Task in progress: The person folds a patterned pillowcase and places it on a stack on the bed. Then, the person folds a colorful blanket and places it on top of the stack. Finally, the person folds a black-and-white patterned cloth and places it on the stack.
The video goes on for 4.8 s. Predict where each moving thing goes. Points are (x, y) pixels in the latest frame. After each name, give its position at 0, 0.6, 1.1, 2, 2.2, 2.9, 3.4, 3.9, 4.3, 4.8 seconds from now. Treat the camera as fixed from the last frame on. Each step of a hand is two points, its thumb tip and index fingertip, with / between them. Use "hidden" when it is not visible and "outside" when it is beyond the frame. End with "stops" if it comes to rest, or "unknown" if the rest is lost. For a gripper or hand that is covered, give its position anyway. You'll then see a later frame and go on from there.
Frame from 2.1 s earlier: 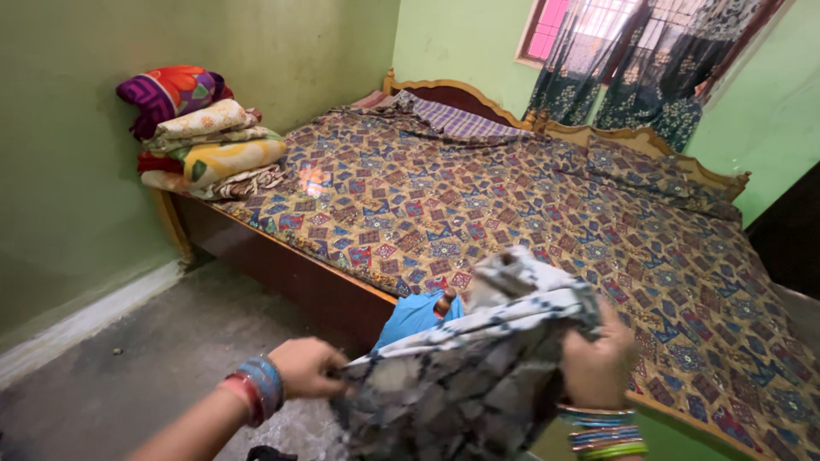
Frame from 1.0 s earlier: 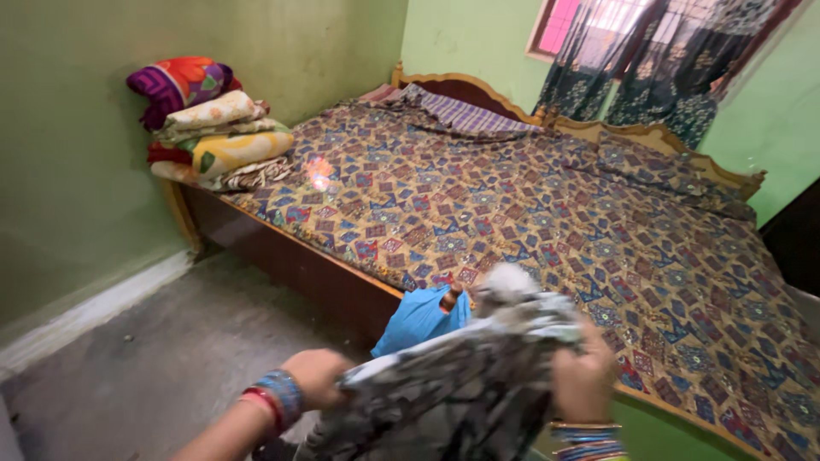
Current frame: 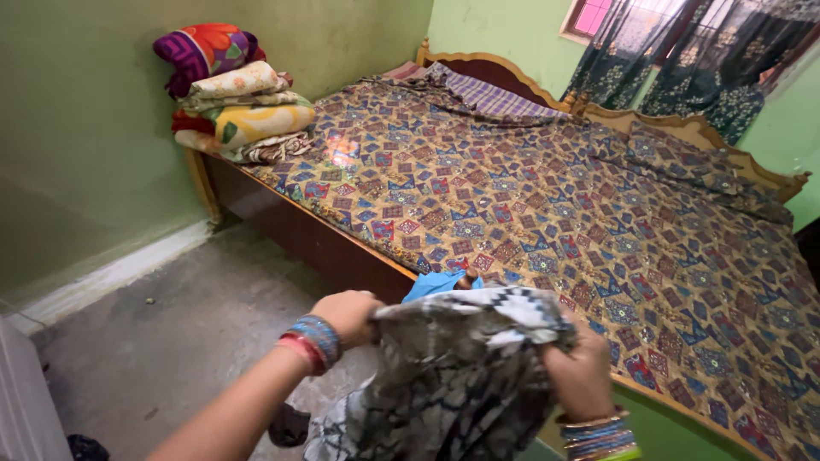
black-and-white patterned cloth: (455, 378) (428, 379) (410, 387) (401, 382) (403, 400) (383, 418) (316, 412) (376, 455) (318, 419) (396, 399)
left hand: (377, 325)/(383, 320) (474, 326)/(465, 317) (351, 313)/(356, 306) (279, 313)/(298, 304) (374, 357)/(358, 294) (370, 367)/(358, 343) (221, 316)/(206, 297) (373, 413)/(376, 373) (210, 320)/(194, 299) (332, 355)/(321, 309)
right hand: (538, 330)/(543, 300) (514, 353)/(509, 303) (479, 345)/(471, 312) (497, 334)/(499, 312) (453, 340)/(454, 313) (456, 365)/(438, 351) outside/(430, 453) (392, 393)/(394, 390) outside/(450, 454) (497, 303)/(480, 292)

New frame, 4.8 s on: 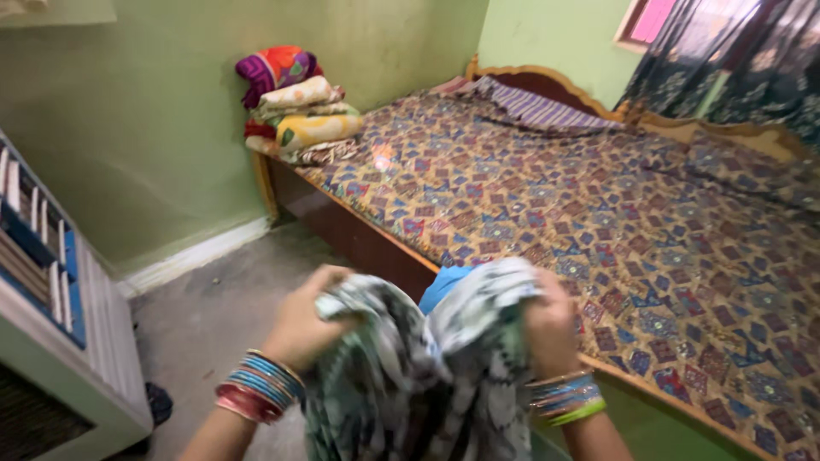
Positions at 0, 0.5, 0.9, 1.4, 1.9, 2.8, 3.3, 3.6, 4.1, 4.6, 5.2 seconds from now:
black-and-white patterned cloth: (423, 365) (429, 378) (382, 393) (381, 413) (361, 409) (352, 422) (354, 423) (354, 417) (368, 397) (359, 404) (344, 408)
left hand: (367, 315)/(361, 277) (407, 332)/(401, 307) (366, 357)/(361, 334) (368, 392)/(376, 354) (326, 360)/(332, 330) (327, 383)/(341, 333) (331, 377)/(339, 330) (310, 350)/(311, 314) (306, 343)/(305, 319) (312, 343)/(307, 322) (313, 345)/(311, 323)
right hand: (528, 290)/(511, 279) (504, 351)/(499, 329) (500, 348)/(489, 343) (430, 340)/(419, 323) (398, 384)/(404, 337) (371, 381)/(389, 345) (395, 329)/(396, 328) (413, 383)/(410, 361) (471, 350)/(462, 348) (428, 377)/(417, 362) (399, 374)/(399, 366)

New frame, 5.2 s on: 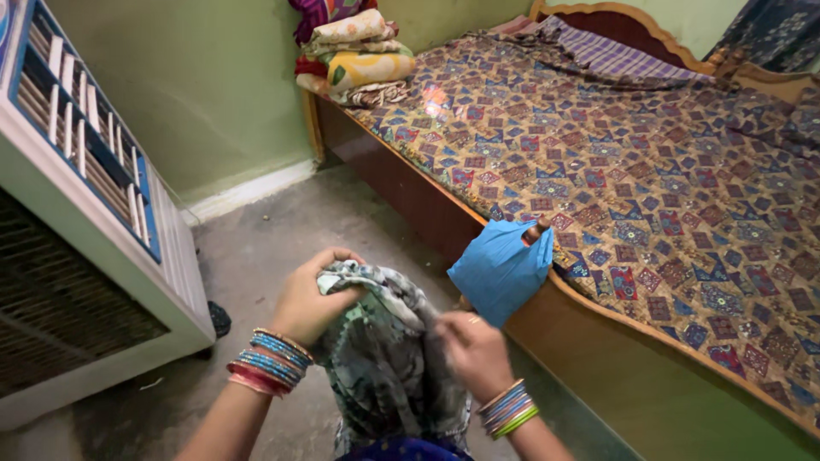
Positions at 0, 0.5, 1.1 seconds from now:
black-and-white patterned cloth: (387, 353) (408, 350) (436, 370)
left hand: (360, 291)/(359, 270) (365, 279)/(356, 259) (460, 343)/(453, 285)
right hand: (441, 328)/(441, 320) (511, 332)/(506, 309) (458, 286)/(462, 268)

